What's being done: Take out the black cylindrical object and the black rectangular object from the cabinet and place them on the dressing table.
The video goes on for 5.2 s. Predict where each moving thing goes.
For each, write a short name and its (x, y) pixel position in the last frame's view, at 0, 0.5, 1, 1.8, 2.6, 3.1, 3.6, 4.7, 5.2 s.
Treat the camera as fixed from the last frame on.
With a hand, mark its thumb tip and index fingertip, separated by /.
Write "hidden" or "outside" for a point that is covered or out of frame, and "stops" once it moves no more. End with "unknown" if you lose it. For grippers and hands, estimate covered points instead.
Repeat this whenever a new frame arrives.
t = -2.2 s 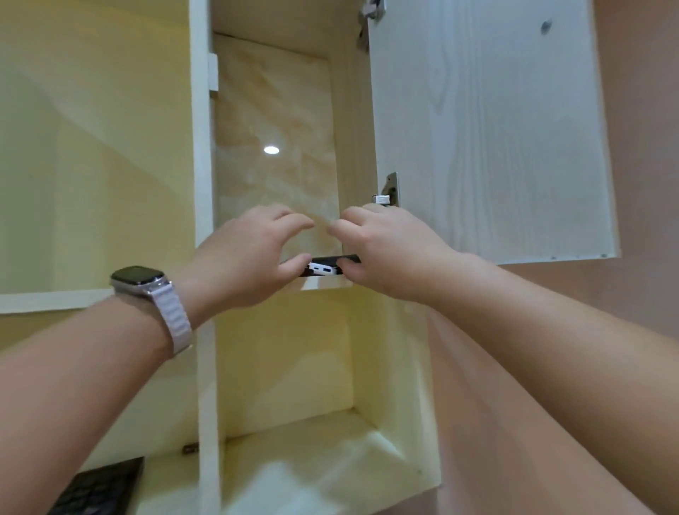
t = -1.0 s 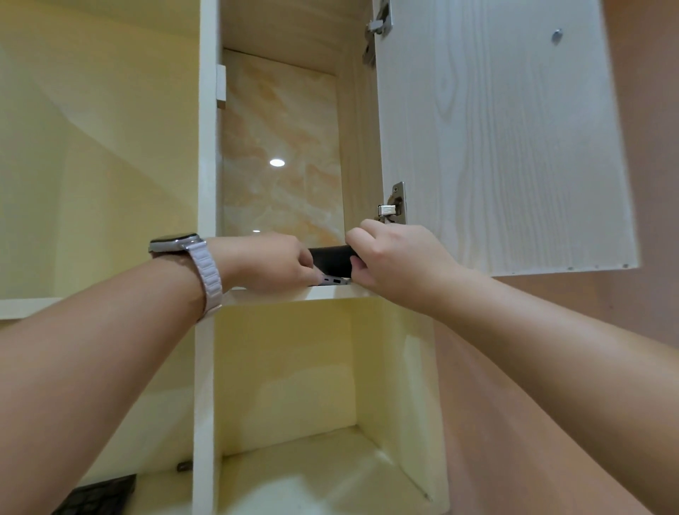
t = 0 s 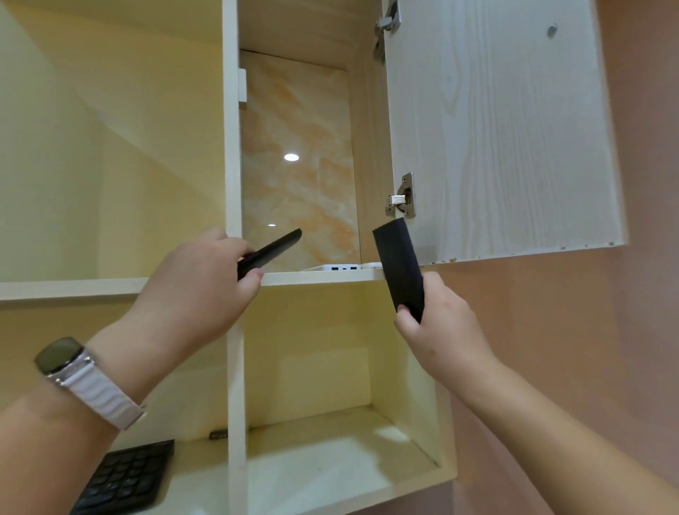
slim black cylindrical object: (261, 256) (271, 312) (293, 443) outside hidden hidden hidden hidden hidden
black rectangular power bank: (401, 270) (403, 325) (407, 447) outside hidden hidden hidden hidden hidden
left hand: (260, 258)/(258, 250) (267, 335)/(267, 337) (301, 460)/(301, 458) outside unknown
right hand: (403, 303)/(413, 298) (396, 343)/(399, 342) (401, 458)/(396, 446) outside unknown

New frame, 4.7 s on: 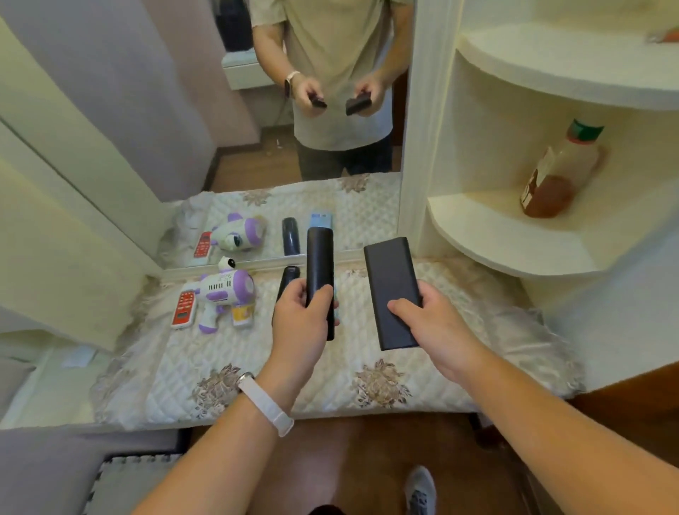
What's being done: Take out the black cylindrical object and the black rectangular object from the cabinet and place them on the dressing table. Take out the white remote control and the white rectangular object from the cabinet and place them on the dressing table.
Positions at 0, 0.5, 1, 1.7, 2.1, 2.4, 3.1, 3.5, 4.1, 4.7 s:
slim black cylindrical object: (320, 280) (332, 278) (352, 292) (355, 290) (356, 289) (356, 289) (356, 289) hidden hidden hidden
black rectangular power bank: (395, 293) (391, 273) (395, 286) (387, 288) (386, 283) (386, 283) (386, 283) hidden hidden hidden
left hand: (327, 287)/(329, 288) (338, 273)/(338, 274) (351, 290)/(352, 286) (356, 294)/(357, 282) (354, 294)/(349, 281) (346, 304)/(333, 288) outside unknown
right hand: (389, 298)/(386, 285) (388, 275)/(385, 267) (391, 289)/(393, 284) (388, 292)/(399, 292) (391, 282)/(394, 271) (376, 284)/(373, 274) (204, 498)/(178, 462) outside unknown

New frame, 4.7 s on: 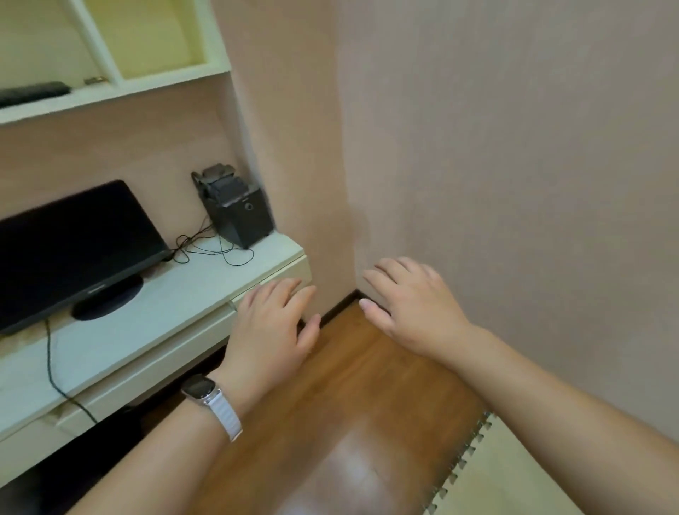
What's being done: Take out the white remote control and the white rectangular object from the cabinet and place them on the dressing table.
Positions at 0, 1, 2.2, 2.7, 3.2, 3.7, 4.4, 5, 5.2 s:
left hand: (312, 317)/(308, 292) (176, 145)/(174, 131) outside outside outside outside outside outside outside
right hand: (367, 301)/(374, 278) (216, 134)/(228, 124) outside outside outside outside outside outside outside

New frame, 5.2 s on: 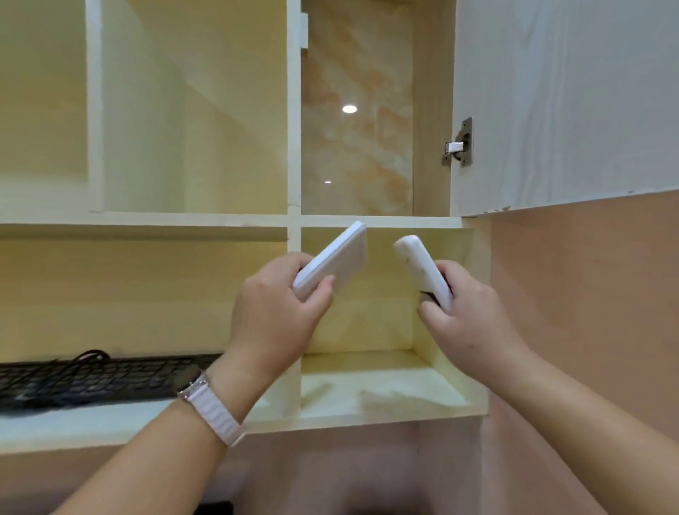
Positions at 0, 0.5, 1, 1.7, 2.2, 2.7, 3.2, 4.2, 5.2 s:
white rectangular power bank: (331, 262) (347, 394) outside outside hidden hidden hidden hidden hidden
white remote control with red face: (426, 276) (437, 398) outside hidden hidden hidden hidden hidden hidden
left hand: (327, 277)/(323, 277) (337, 405)/(336, 396) outside/(354, 493) outside unknown
right hand: (428, 297)/(420, 285) (427, 413)/(432, 419) outside unknown

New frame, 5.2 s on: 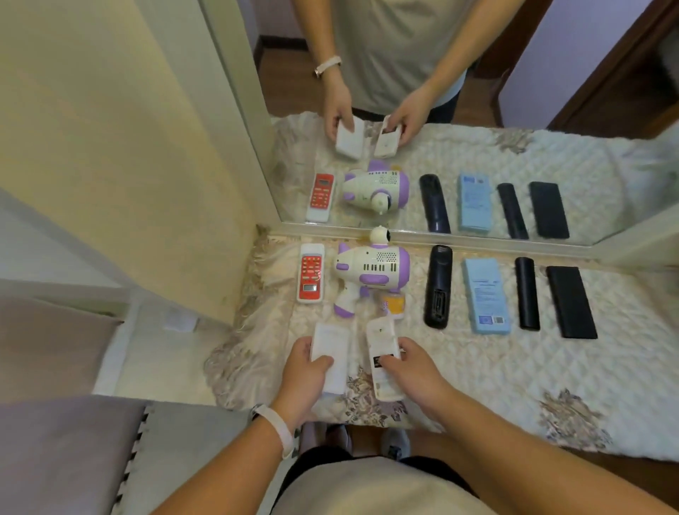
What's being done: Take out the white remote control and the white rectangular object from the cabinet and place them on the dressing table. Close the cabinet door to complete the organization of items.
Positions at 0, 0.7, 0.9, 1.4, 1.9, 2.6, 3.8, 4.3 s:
white remote control with red face: (385, 358) (372, 356) (369, 364) (369, 364) (369, 364) hidden hidden hidden
left hand: (328, 357)/(322, 342) (315, 346)/(310, 330) (312, 338)/(307, 323) (324, 335)/(315, 305) (251, 465)/(219, 433) unknown
right hand: (382, 358)/(382, 347) (361, 347)/(377, 348) (369, 344)/(383, 343) (354, 333)/(357, 314) (298, 409)/(277, 371) unknown

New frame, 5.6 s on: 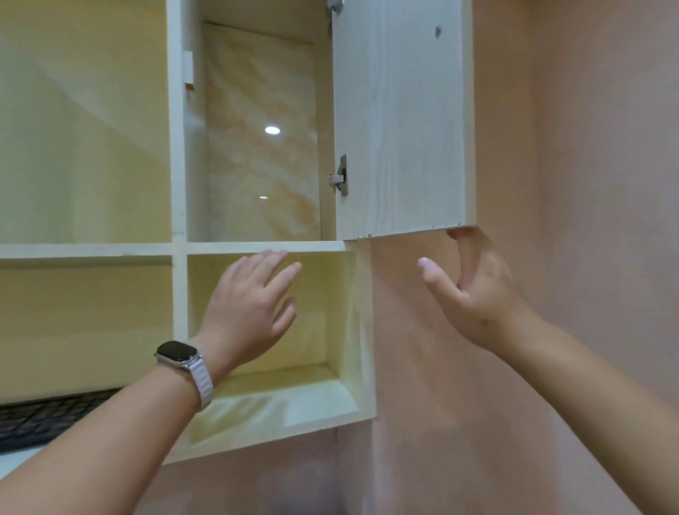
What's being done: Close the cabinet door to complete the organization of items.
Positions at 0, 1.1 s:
pale wooden cabinet door: (403, 101) (270, 117)
left hand: (289, 301)/(291, 268) (243, 307)/(260, 277)
right hand: (424, 256)/(430, 220) (257, 202)/(250, 155)

